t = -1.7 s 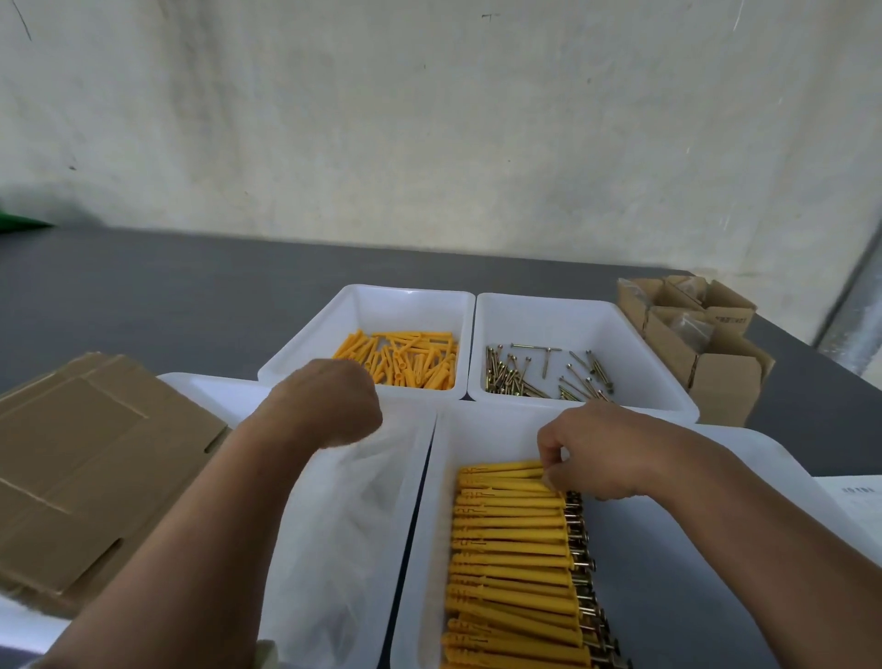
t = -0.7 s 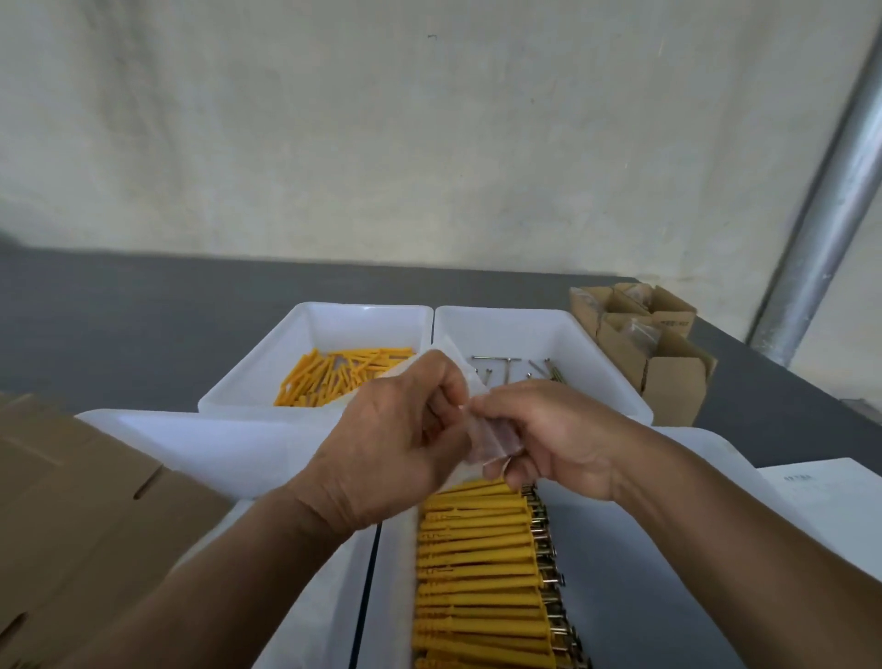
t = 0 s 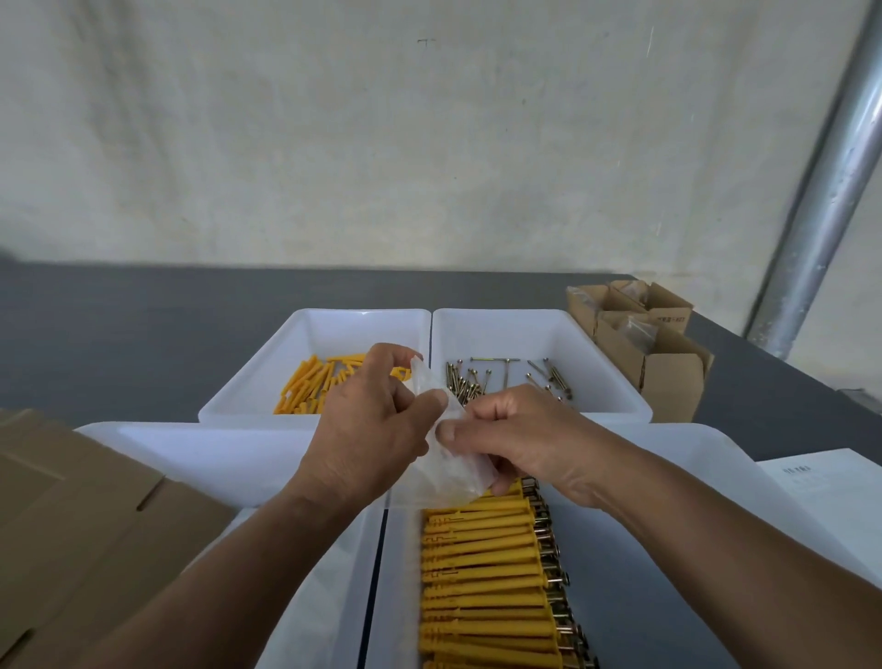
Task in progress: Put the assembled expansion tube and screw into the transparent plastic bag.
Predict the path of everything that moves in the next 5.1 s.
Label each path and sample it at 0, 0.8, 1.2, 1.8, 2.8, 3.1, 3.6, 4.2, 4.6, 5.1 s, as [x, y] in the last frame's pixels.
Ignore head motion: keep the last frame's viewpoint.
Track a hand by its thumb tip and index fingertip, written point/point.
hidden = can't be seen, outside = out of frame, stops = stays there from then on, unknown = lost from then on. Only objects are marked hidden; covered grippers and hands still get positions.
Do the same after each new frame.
transparent plastic bag: [436, 448] [444, 436] [458, 449] [445, 447] [438, 452] [437, 448] [438, 452] [427, 442] [427, 440] [441, 441]
bunch of yellow expansion tubes with screws: hidden hidden hidden hidden [488, 503] [488, 503] [487, 488] [500, 402] [485, 394] [447, 416]
left hand: [435, 386]/[422, 363] [471, 402]/[444, 362] [506, 542]/[472, 352] [484, 517]/[456, 369] [475, 519]/[450, 374] [474, 521]/[449, 375] [474, 522]/[449, 376] [471, 511]/[439, 367] [477, 504]/[439, 363] [499, 503]/[457, 353]
right hand: [429, 431]/[449, 457] [456, 452]/[435, 391] [455, 475]/[441, 412] [461, 443]/[443, 417] [512, 529]/[508, 491] [520, 514]/[508, 489] [507, 482]/[496, 471] [521, 378]/[521, 376] [516, 376]/[515, 367] [450, 416]/[457, 407]

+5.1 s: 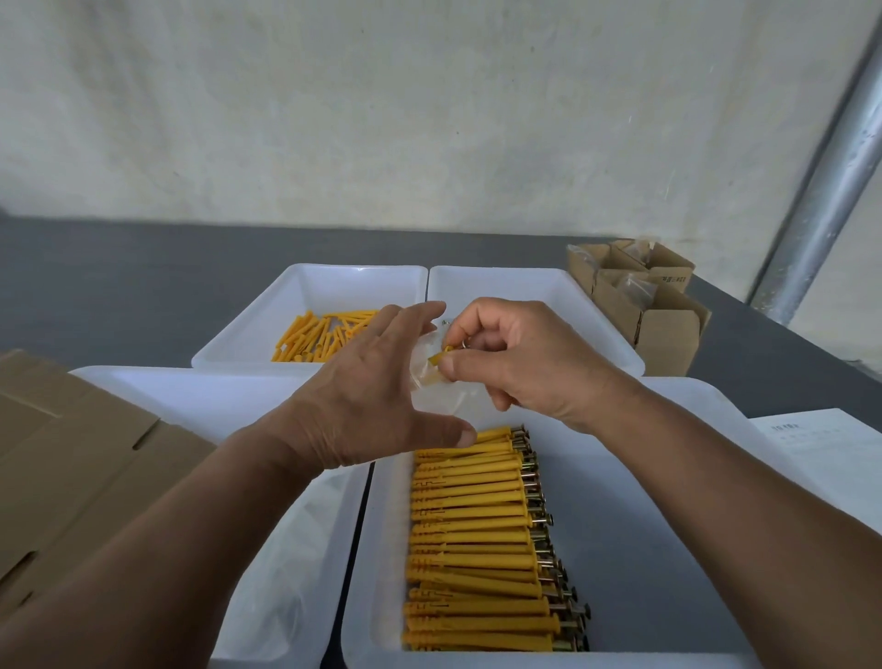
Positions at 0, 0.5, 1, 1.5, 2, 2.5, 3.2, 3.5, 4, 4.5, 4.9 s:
bunch of yellow expansion tubes with screws: hidden hidden hidden [472, 448] [472, 448] [473, 417] [499, 331] [460, 350] [424, 392] hidden hidden
left hand: [483, 442]/[448, 299] [471, 436]/[445, 302] [468, 431]/[440, 303] [468, 433]/[440, 305] [466, 435]/[439, 305] [465, 440]/[440, 306] [465, 431]/[433, 300] stops
right hand: [438, 360]/[446, 351] [436, 371]/[426, 379] [506, 404]/[491, 407] [511, 432]/[509, 429] [508, 449]/[510, 442] [478, 410]/[469, 407] [533, 292]/[534, 310] [481, 331]/[472, 336] [429, 375]/[418, 365] [497, 370]/[468, 385] [502, 480]/[504, 457]

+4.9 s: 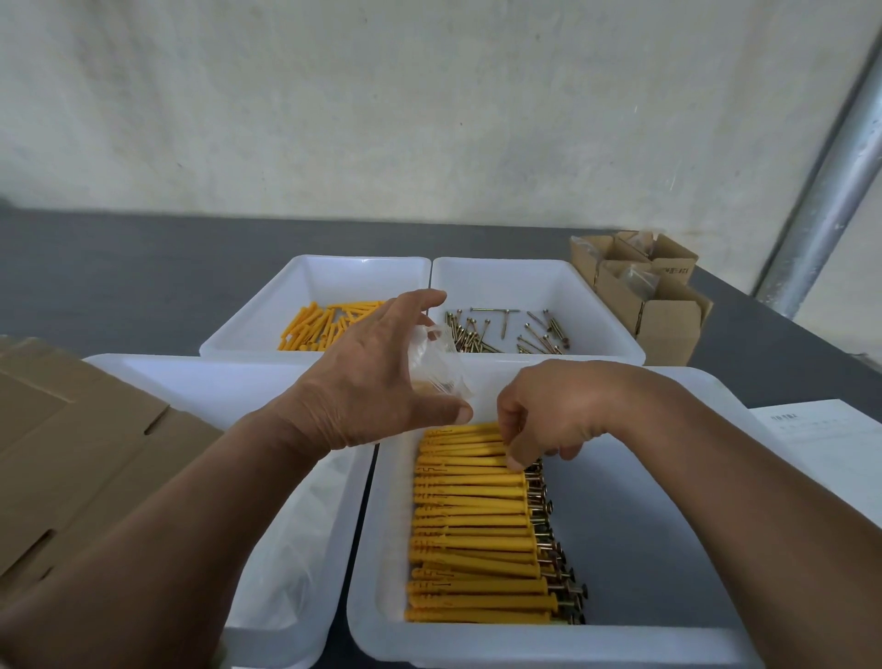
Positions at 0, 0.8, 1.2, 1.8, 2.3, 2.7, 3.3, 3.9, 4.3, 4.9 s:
bunch of yellow expansion tubes with screws: hidden [473, 469] [473, 469] [464, 420] [491, 319] [433, 353] hidden hidden hidden hidden
right hand: [503, 466]/[505, 444] [505, 486]/[504, 465] [506, 486]/[504, 464] [478, 395]/[474, 397] [525, 282]/[516, 289] [431, 349]/[418, 341] [463, 333]/[437, 342] [511, 513]/[517, 471] [510, 513]/[513, 477] [515, 473]/[513, 466]

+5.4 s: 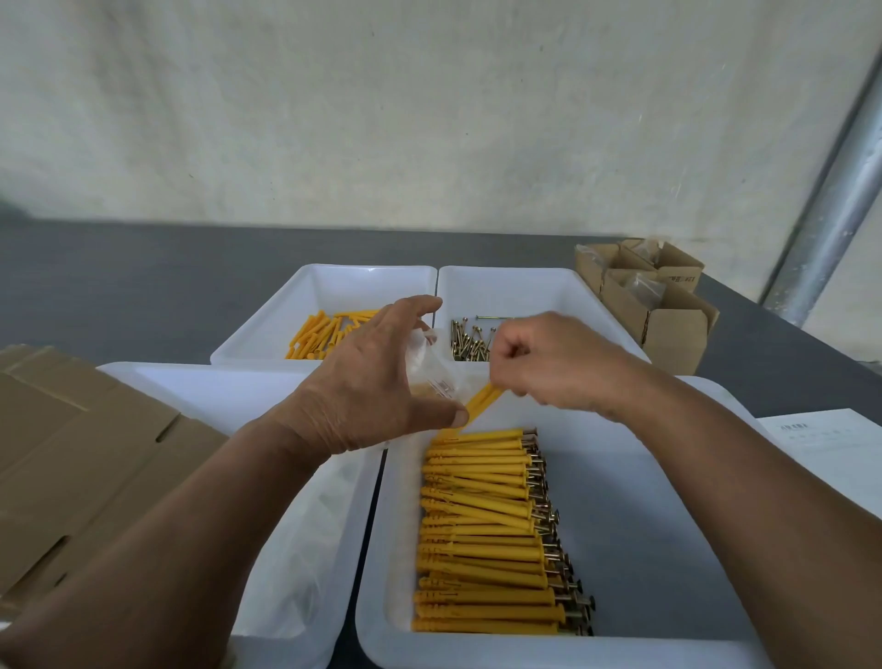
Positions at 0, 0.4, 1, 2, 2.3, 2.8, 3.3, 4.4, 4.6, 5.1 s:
transparent plastic bag: [427, 375] [424, 373] [423, 374] [419, 407] [415, 413] [422, 420] [420, 416] [409, 414] stops
bunch of yellow expansion tubes with screws: [477, 404] [507, 317] hidden hidden hidden hidden hidden hidden hidden hidden
bunch of yellow expansion tubes with screws: hidden hidden hidden hidden [479, 468] [479, 468] [480, 468] [497, 339] [483, 337] [429, 375]
left hand: [466, 419]/[441, 298] [468, 410]/[439, 293] [470, 415]/[445, 295] [461, 375]/[450, 362] [453, 344]/[438, 367] [428, 366]/[430, 375] [411, 359]/[426, 370] [403, 348]/[435, 347] [406, 346]/[435, 341] [413, 351]/[445, 344]
right hand: [489, 372]/[492, 380] [543, 291]/[542, 297] [426, 364]/[418, 362] [504, 462]/[511, 440] [517, 479]/[524, 456] [515, 481]/[518, 453] [522, 456]/[510, 449] [532, 301]/[522, 309] [527, 304]/[518, 314] [430, 369]/[425, 368]

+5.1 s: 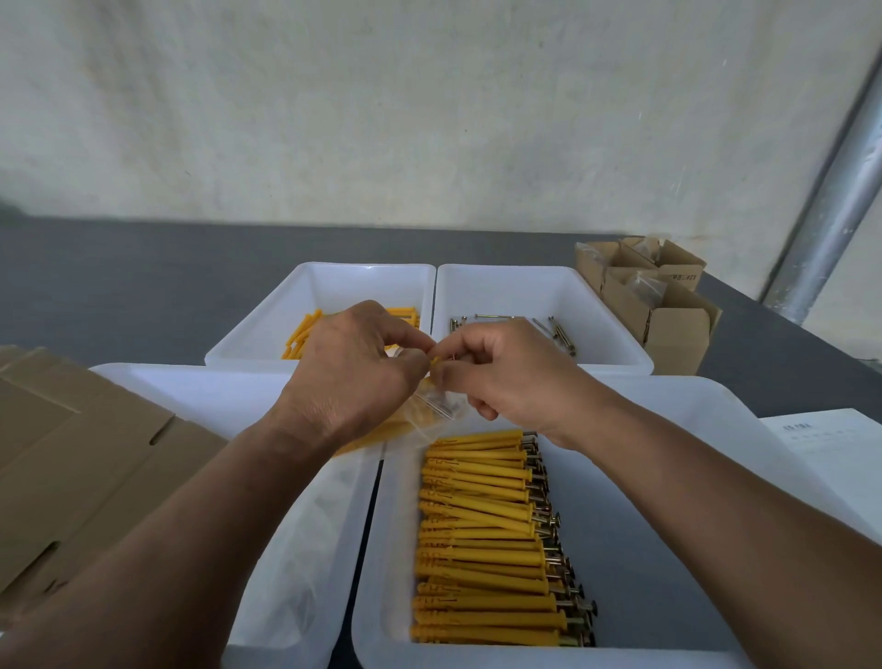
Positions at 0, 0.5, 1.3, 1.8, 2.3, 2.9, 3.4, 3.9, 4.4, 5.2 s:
bunch of yellow expansion tubes with screws: hidden hidden hidden [477, 465] [477, 465] [466, 424] [502, 316] [440, 362] [431, 374] hidden
right hand: [429, 370]/[423, 368] [485, 342]/[458, 352] [520, 480]/[516, 451] [528, 481]/[520, 458] [528, 479]/[530, 474] [481, 414]/[482, 408] [539, 293]/[538, 300] [457, 341]/[460, 346] [427, 375]/[422, 360] [436, 371]/[423, 361]

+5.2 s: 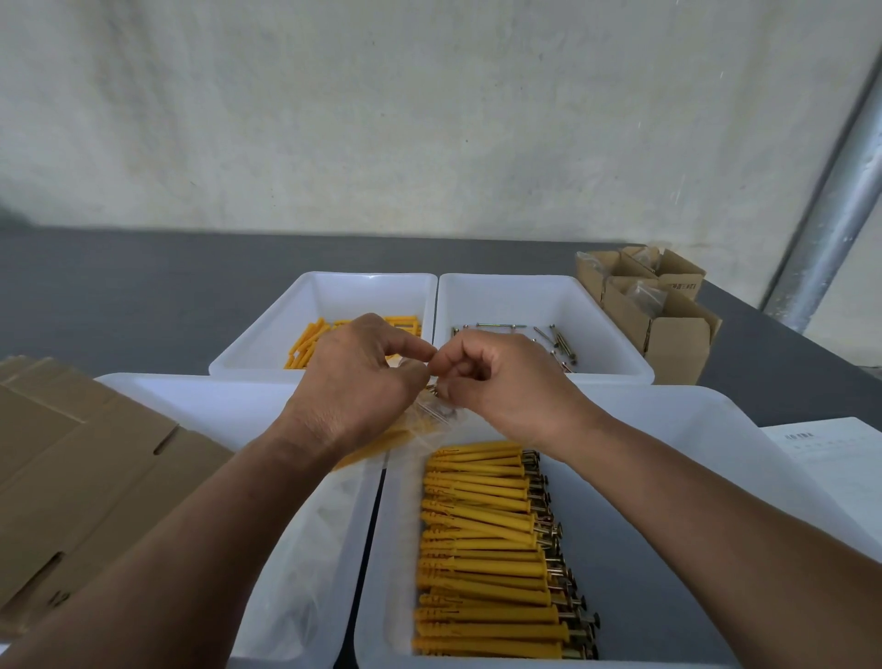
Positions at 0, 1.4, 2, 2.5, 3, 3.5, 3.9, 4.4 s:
bunch of yellow expansion tubes with screws: hidden [475, 481] [475, 481] [477, 474] [487, 374] [460, 356] [431, 385] [423, 391]
right hand: [438, 382]/[426, 372] [508, 498]/[516, 475] [506, 507]/[520, 483] [520, 466]/[500, 466] [503, 347]/[500, 354] [491, 338]/[479, 339] [432, 370]/[434, 365] [433, 382]/[436, 373]

